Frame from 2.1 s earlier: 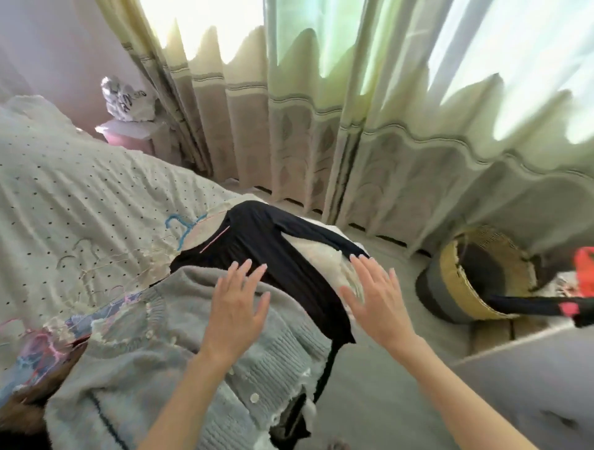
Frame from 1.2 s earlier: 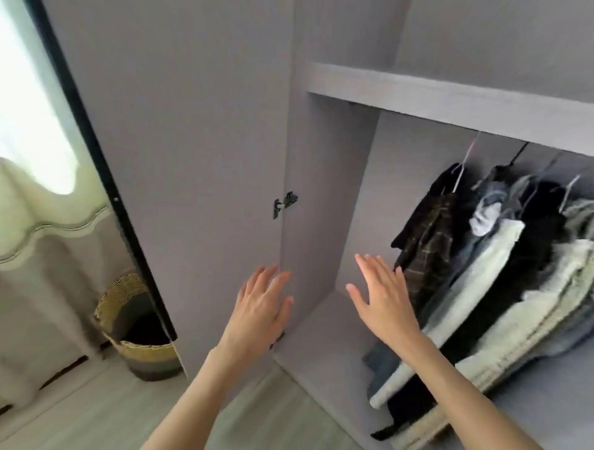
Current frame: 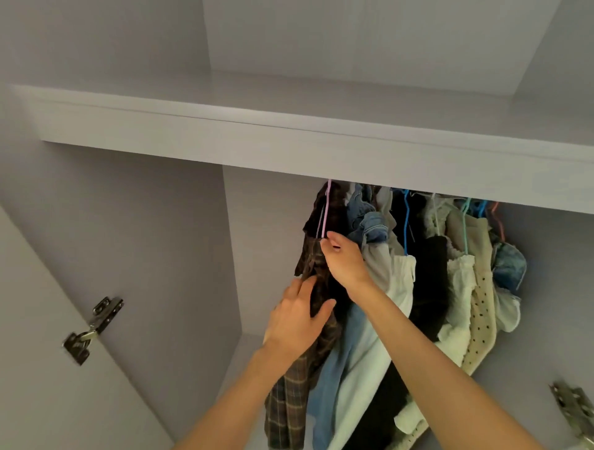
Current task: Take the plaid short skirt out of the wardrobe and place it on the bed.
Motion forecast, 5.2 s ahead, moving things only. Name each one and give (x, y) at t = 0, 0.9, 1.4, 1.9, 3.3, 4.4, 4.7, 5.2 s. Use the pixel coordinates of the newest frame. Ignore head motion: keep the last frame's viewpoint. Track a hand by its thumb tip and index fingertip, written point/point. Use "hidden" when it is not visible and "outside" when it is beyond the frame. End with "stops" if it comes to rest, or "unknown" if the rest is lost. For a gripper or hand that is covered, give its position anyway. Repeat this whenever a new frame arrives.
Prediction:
plaid skirt on pink hanger: (316, 297) (310, 304) (330, 379) outside hidden hidden hidden hidden
left hand: (331, 297)/(314, 272) (308, 280)/(301, 273) (233, 344)/(234, 336) outside unknown
right hand: (323, 239)/(322, 234) (306, 206)/(296, 203) (305, 293)/(296, 292) (257, 442)/(286, 438) unknown

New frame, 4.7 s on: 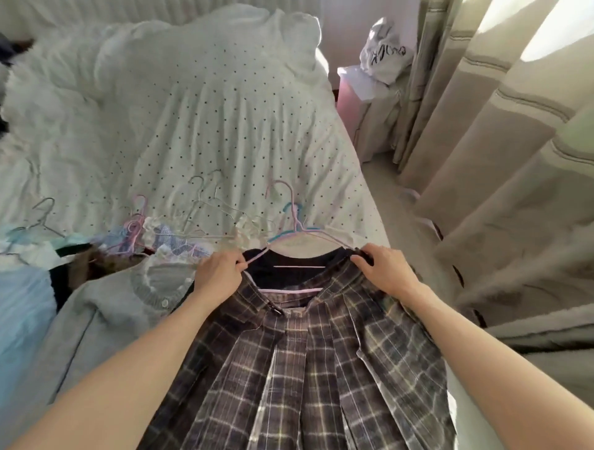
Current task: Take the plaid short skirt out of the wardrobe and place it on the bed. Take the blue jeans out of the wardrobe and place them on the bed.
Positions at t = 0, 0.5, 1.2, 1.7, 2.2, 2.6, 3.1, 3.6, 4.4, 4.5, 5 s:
plaid skirt on pink hanger: (306, 371) (306, 372) (335, 383) stops
left hand: (242, 258)/(244, 263) (267, 282)/(267, 261) outside/(372, 442) unknown
right hand: (353, 252)/(360, 253) (339, 285)/(342, 264) outside unknown

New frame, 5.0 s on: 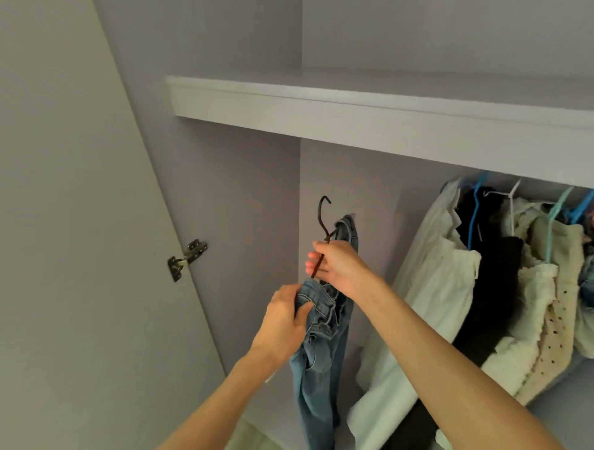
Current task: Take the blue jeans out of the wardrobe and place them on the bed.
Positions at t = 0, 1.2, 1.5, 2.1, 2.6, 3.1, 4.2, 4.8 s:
blue jeans on dark hanger: (320, 348) (158, 447) outside hidden hidden hidden hidden hidden
left hand: (307, 293)/(305, 283) (6, 396)/(3, 411) outside unknown
right hand: (313, 247)/(312, 248) (88, 307)/(137, 321) outside unknown

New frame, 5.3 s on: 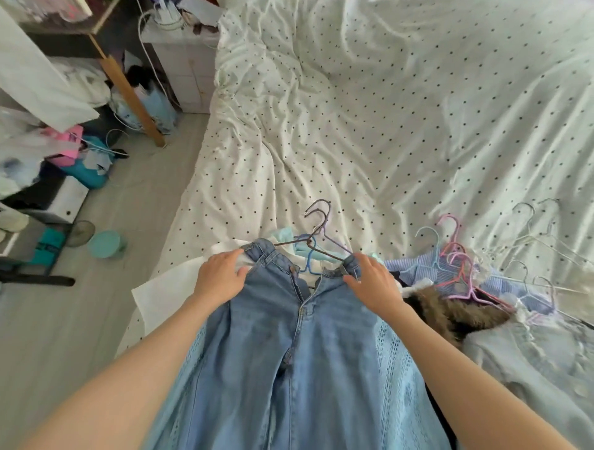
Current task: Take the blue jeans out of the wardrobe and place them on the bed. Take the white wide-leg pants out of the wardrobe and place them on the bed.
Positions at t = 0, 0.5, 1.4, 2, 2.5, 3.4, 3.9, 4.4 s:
blue jeans on dark hanger: (292, 357) (303, 374) stops
left hand: (242, 264)/(240, 247) (317, 391)/(317, 363) unknown
right hand: (345, 272)/(356, 252) (390, 404)/(398, 376) unknown

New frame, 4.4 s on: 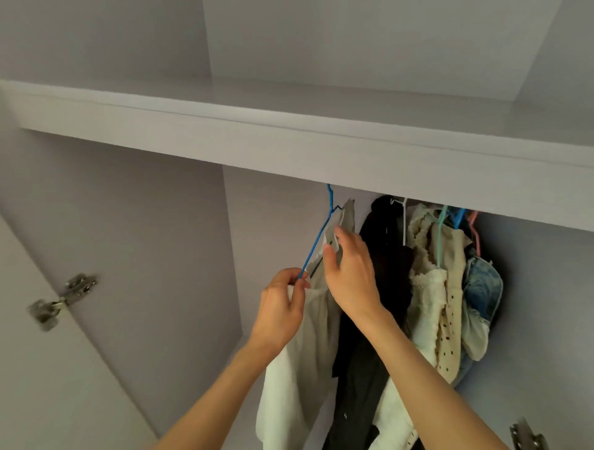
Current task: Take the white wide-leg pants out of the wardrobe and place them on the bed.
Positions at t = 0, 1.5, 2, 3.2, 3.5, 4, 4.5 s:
white wide-leg pants on blue hanger: (302, 353) outside hidden hidden hidden hidden hidden

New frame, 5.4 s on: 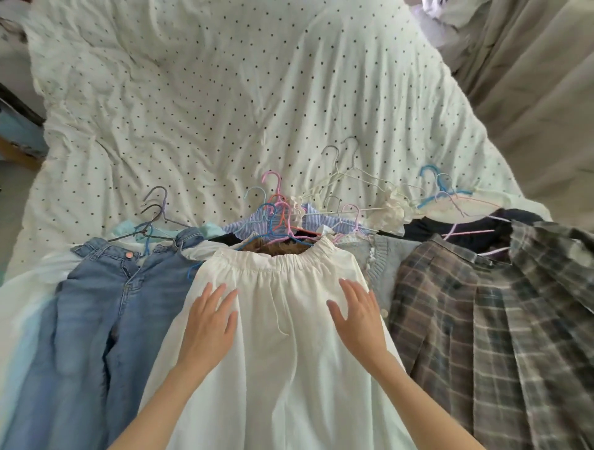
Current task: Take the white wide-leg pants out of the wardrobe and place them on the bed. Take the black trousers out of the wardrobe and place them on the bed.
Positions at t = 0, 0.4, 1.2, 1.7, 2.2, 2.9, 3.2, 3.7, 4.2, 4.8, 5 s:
left hand: (231, 312)/(231, 300) (297, 407)/(298, 376) outside unknown
right hand: (329, 302)/(340, 287) outside/(452, 435) unknown

